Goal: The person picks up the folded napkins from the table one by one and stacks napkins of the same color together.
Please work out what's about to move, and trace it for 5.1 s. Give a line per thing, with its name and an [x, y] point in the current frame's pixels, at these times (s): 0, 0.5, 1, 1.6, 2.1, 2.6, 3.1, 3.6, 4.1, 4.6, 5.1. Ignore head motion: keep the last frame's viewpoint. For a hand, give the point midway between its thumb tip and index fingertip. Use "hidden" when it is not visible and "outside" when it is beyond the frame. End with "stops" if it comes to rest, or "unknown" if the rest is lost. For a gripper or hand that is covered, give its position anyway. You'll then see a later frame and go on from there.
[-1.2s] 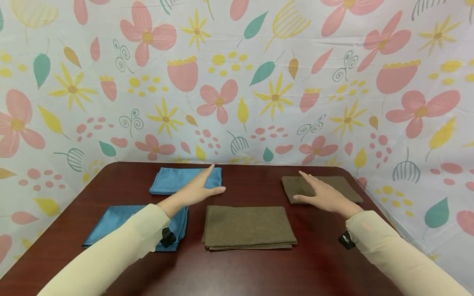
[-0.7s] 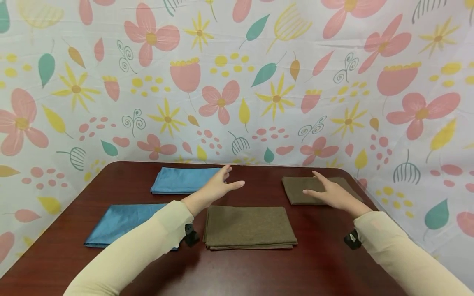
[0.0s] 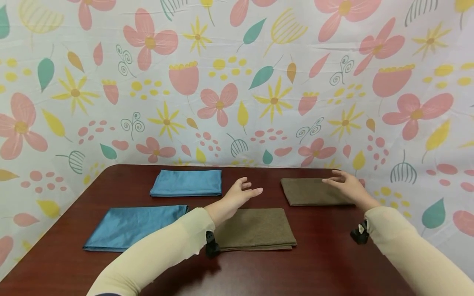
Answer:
folded olive-brown napkin: [320, 191] [320, 191] [320, 191] [320, 191] [320, 191] [319, 192] [317, 194] [318, 195] [316, 191] [310, 185] [303, 182]
left hand: [261, 182] [275, 183] [290, 182] [293, 183] [293, 186] [290, 184] [289, 185] [292, 187] [289, 184] [281, 179] [274, 176]
right hand: [336, 174] [348, 174] [355, 174] [358, 180] unknown

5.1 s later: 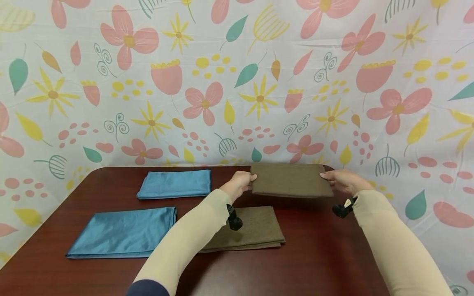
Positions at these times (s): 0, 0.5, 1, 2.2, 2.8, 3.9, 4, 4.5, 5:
folded olive-brown napkin: [290, 179] [283, 178] [279, 179] [261, 183] [253, 188] [242, 206] [243, 207] [239, 215] [237, 218]
left hand: [262, 174] [255, 174] [248, 175] [228, 179] [221, 184] [210, 200] [210, 202] [206, 210] [208, 215]
right hand: [328, 174] [322, 174] [322, 174] [308, 178] [298, 183] [290, 198] [289, 199] [283, 205] [278, 209]

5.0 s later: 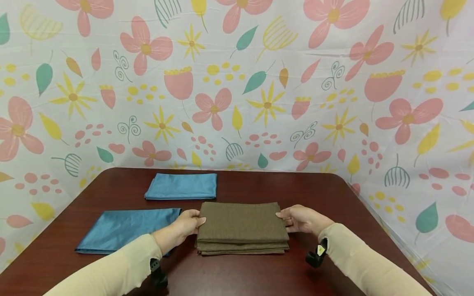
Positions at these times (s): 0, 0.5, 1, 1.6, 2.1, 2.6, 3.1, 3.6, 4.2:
left hand: [213, 217] [214, 218] [211, 217] [208, 219] [201, 215] [190, 208] [184, 207] [179, 213] [164, 215]
right hand: [283, 214] [285, 215] [286, 215] [290, 214] [286, 208] [283, 205] [272, 207] [259, 208] [236, 207]

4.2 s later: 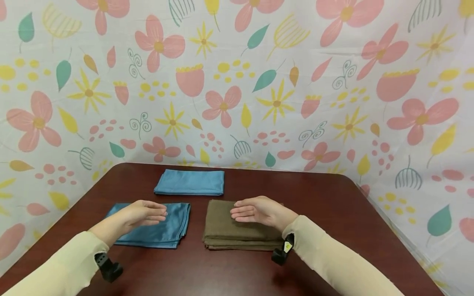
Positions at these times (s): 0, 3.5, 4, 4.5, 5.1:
folded blue satin napkin: [143, 224] [138, 224] [139, 222] [143, 217] [155, 204]
right hand: [244, 204] [189, 213] [193, 212] [195, 209] [207, 198]

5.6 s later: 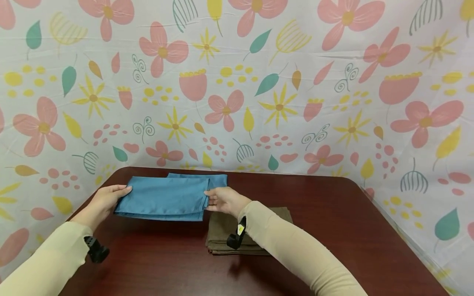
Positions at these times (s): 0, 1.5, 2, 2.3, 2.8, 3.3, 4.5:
folded blue satin napkin: [164, 197] [189, 176] [193, 175] [192, 177] [193, 181] stops
left hand: [140, 189] [162, 168] [167, 167] [168, 167] [170, 171] [171, 176] [170, 177]

